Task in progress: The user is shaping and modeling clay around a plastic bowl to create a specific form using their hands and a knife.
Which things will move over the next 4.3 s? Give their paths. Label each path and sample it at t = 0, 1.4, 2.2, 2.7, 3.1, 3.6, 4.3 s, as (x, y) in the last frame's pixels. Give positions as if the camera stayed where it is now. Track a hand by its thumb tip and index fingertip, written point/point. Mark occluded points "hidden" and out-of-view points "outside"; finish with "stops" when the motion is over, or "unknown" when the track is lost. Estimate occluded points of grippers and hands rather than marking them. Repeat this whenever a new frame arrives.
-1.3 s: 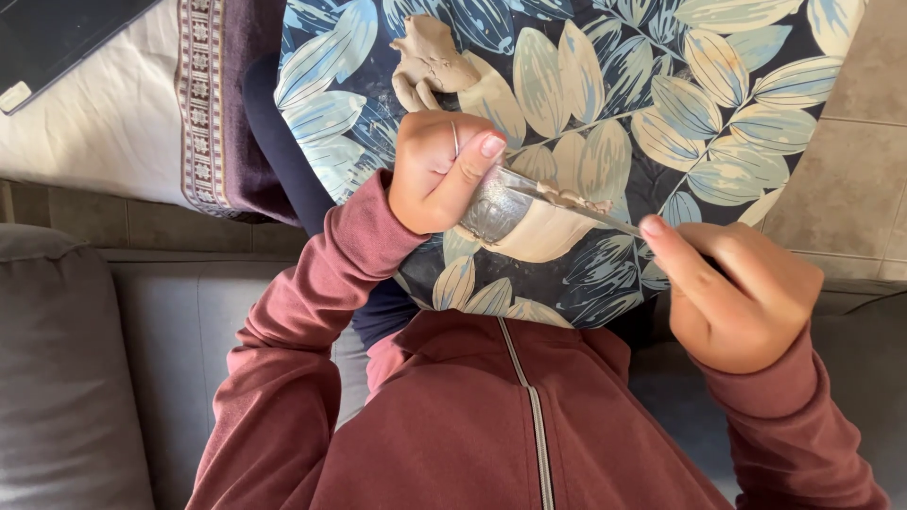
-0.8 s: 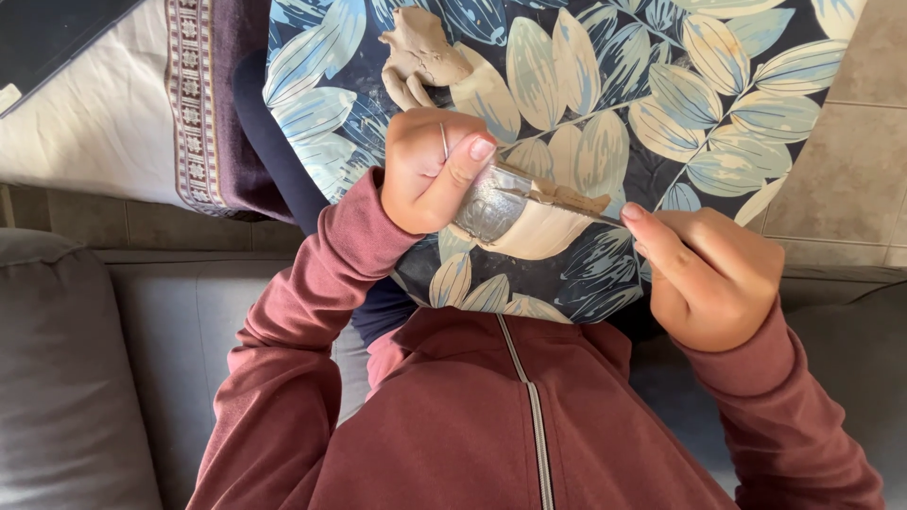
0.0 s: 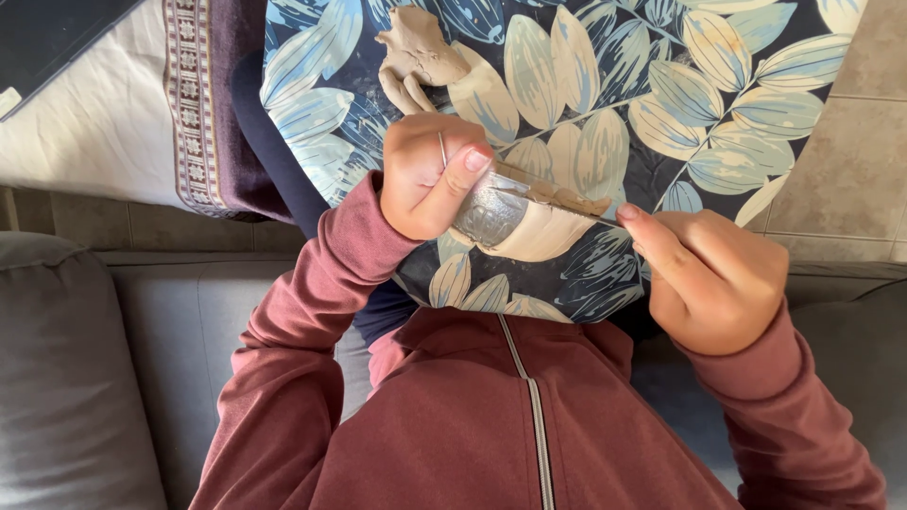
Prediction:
clear plastic bowl covered with clay: (522, 210) (512, 224) (518, 195) (487, 187) (490, 199) (526, 221) (515, 163)
black-handled knife: (607, 221) (681, 284) (734, 101) (667, 315) (635, 251) (509, 357) (696, 101)
small strip of clay: hidden (585, 291) (613, 194) (629, 137) stops
left hand: (487, 150)/(478, 176) (518, 308)/(478, 271) (514, 244)/(481, 237) (522, 282)/(478, 246) (509, 265)/(474, 241) (487, 194)/(461, 223) (457, 69)/(467, 121)
right hand: (655, 227)/(624, 206) (583, 316)/(580, 285) (662, 131)/(674, 103) (623, 251)/(583, 216) (631, 230)/(590, 189) (556, 295)/(538, 228) (691, 132)/(670, 81)

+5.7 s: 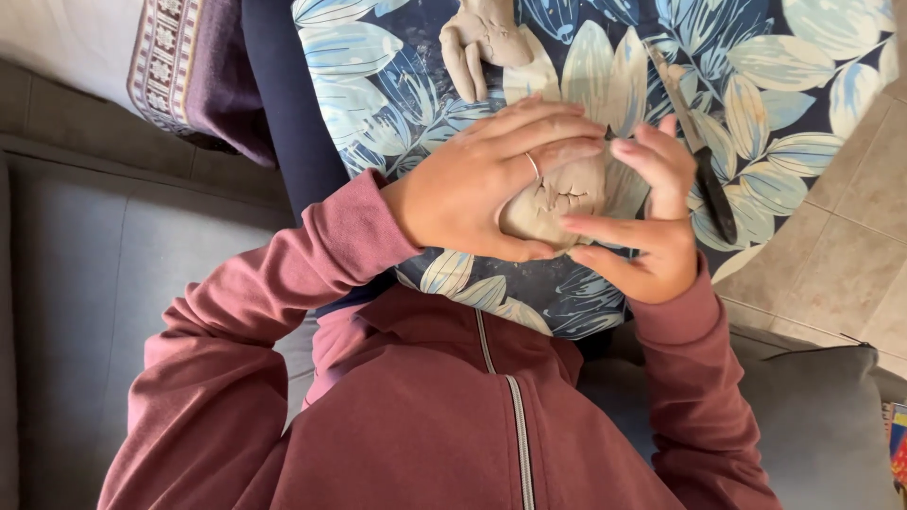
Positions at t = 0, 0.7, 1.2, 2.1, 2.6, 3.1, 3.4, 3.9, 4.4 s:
clear plastic bowl covered with clay: (553, 191) (554, 184) (557, 182) (564, 191) (572, 208) (590, 206) (595, 212) (588, 207) (570, 209)
left hand: (555, 246)/(598, 139) (545, 276)/(579, 73) (543, 251)/(578, 74) (548, 243)/(579, 93) (566, 253)/(601, 121) (576, 268)/(623, 182) (597, 252)/(641, 169) (606, 261)/(633, 177) (542, 195)/(530, 98)
right hand: (562, 239)/(565, 211) (613, 287)/(543, 196) (610, 195)/(579, 93) (582, 287)/(591, 224) (592, 273)/(597, 235) (579, 230)/(626, 200) (582, 225)/(623, 198) (582, 240)/(609, 228) (614, 253)/(675, 163)

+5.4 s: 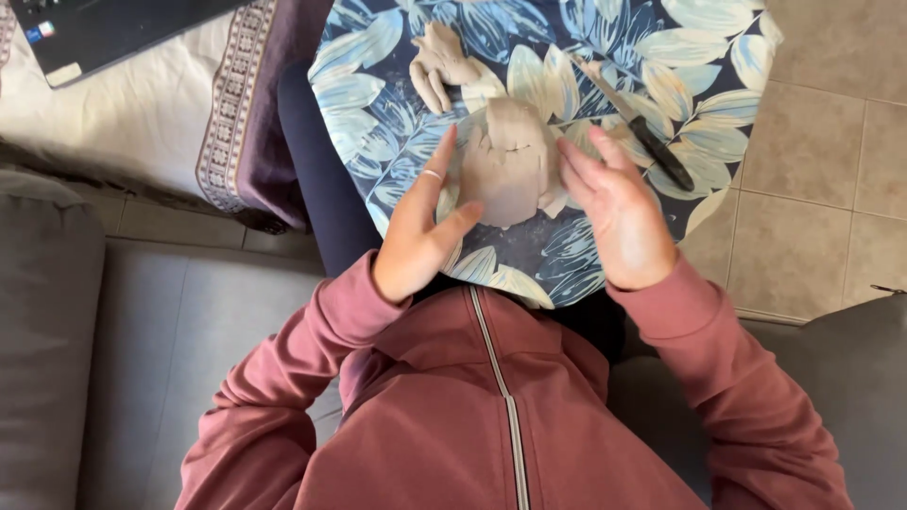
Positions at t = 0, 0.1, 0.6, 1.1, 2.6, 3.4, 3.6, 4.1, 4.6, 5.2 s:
clear plastic bowl covered with clay: (506, 163) (506, 161) (491, 139) (498, 132) (479, 207) (478, 207) (477, 206) (473, 204) (475, 204) (469, 196)
black-handled knife: (633, 123) (633, 123) (633, 123) hidden (630, 185) (531, 218) (530, 217) (542, 209) (602, 144) (585, 143)
left hand: (482, 211)/(452, 128) (487, 218)/(456, 131) (470, 219)/(439, 139) (417, 157)/(379, 57) (451, 254)/(448, 251) (458, 258)/(454, 252) (457, 257)/(456, 251) (451, 244)/(452, 242) (468, 249)/(471, 245) (496, 258)/(490, 250)
right hand: (593, 162)/(586, 119) (577, 163)/(587, 119) (567, 119)/(584, 87) (553, 124)/(530, 29) (626, 233)/(628, 187) (552, 275)/(532, 228) (555, 281)/(530, 227) (555, 262)/(548, 215) (609, 175)/(604, 136) (512, 219)/(515, 183)

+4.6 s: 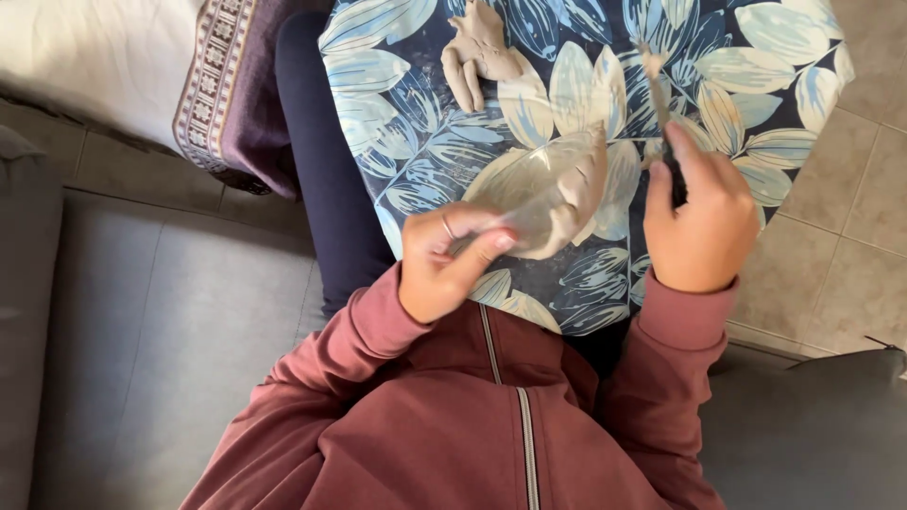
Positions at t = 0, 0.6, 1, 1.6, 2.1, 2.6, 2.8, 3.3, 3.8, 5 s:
left hand: (506, 235)/(509, 231) (540, 252)/(536, 242) (542, 250)/(538, 239) (543, 246)/(539, 237) (541, 246)/(535, 235) (529, 242)/(524, 229) (532, 246)/(528, 232) (528, 247)/(525, 232) (523, 242)/(523, 228) (499, 235)/(497, 224)
right hand: (668, 168)/(675, 123) (572, 214)/(586, 174) (594, 207)/(589, 188) (624, 214)/(606, 197) (623, 199)/(623, 211) (614, 192)/(611, 201) (615, 192)/(608, 204) (614, 190)/(625, 208) (618, 191)/(619, 210) (584, 214)/(588, 179)

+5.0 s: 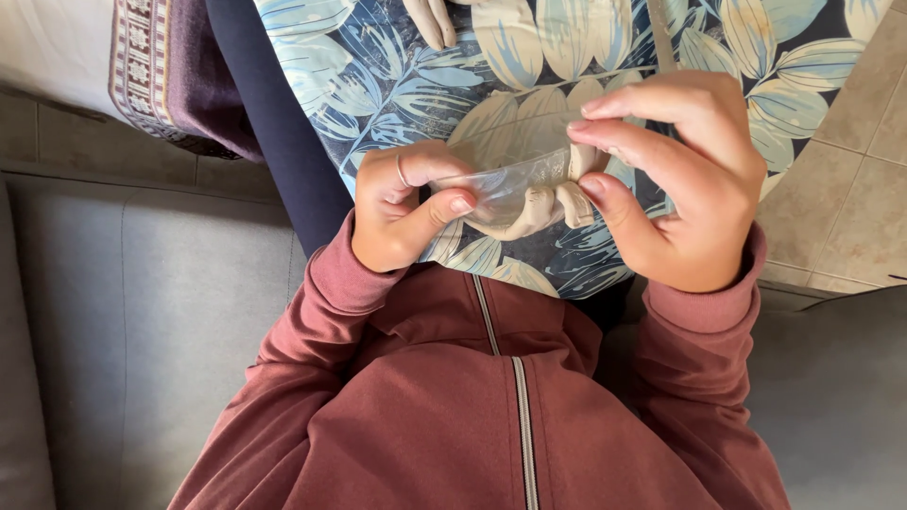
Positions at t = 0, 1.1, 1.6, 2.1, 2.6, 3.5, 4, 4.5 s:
clear plastic bowl covered with clay: (522, 170) (531, 180) (531, 176) (531, 176) (506, 149) (512, 166) (509, 172) (512, 178)
left hand: (475, 202)/(472, 189) (492, 218)/(489, 204) (487, 218)/(484, 200) (467, 214)/(465, 205) (448, 181)/(468, 139) (459, 211)/(454, 206) (458, 217)/(460, 205) (456, 227)/(455, 219)
right hand: (566, 173)/(570, 131) (582, 196)/(603, 176) (583, 194)/(594, 173) (582, 195)/(614, 136) (536, 173)/(529, 100) (532, 218)/(553, 155) (532, 218)/(568, 181) (544, 188)/(568, 197)

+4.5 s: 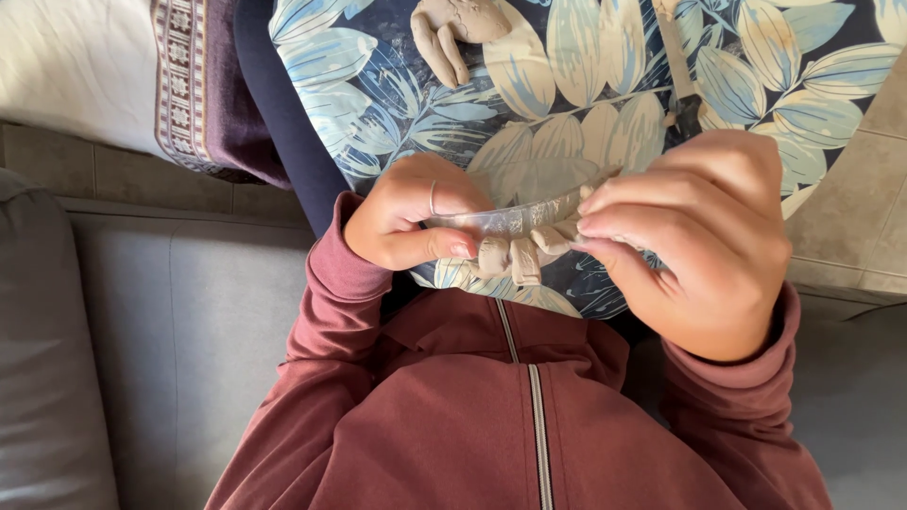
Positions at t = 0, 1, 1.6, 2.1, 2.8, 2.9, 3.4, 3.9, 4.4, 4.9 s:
clear plastic bowl covered with clay: (527, 207) (531, 207) (520, 212) (518, 210) (523, 212) (523, 213) (521, 218) (526, 215) (529, 198) (511, 171)
left hand: (474, 256)/(474, 247) (470, 245)/(463, 240) (459, 247)/(467, 231) (457, 249)/(462, 236) (459, 250)/(467, 239) (458, 249)/(467, 239) (459, 253)/(466, 241) (458, 252)/(467, 242) (451, 218)/(456, 219) (445, 194)/(433, 207)
right hand: (559, 217)/(582, 227) (566, 227)/(582, 246) (563, 233)/(582, 185) (580, 242)/(563, 189) (580, 226)/(601, 219) (582, 215)/(602, 222) (596, 220)/(603, 237) (652, 314)/(684, 258) (580, 196)/(588, 179) (588, 139)/(594, 134)

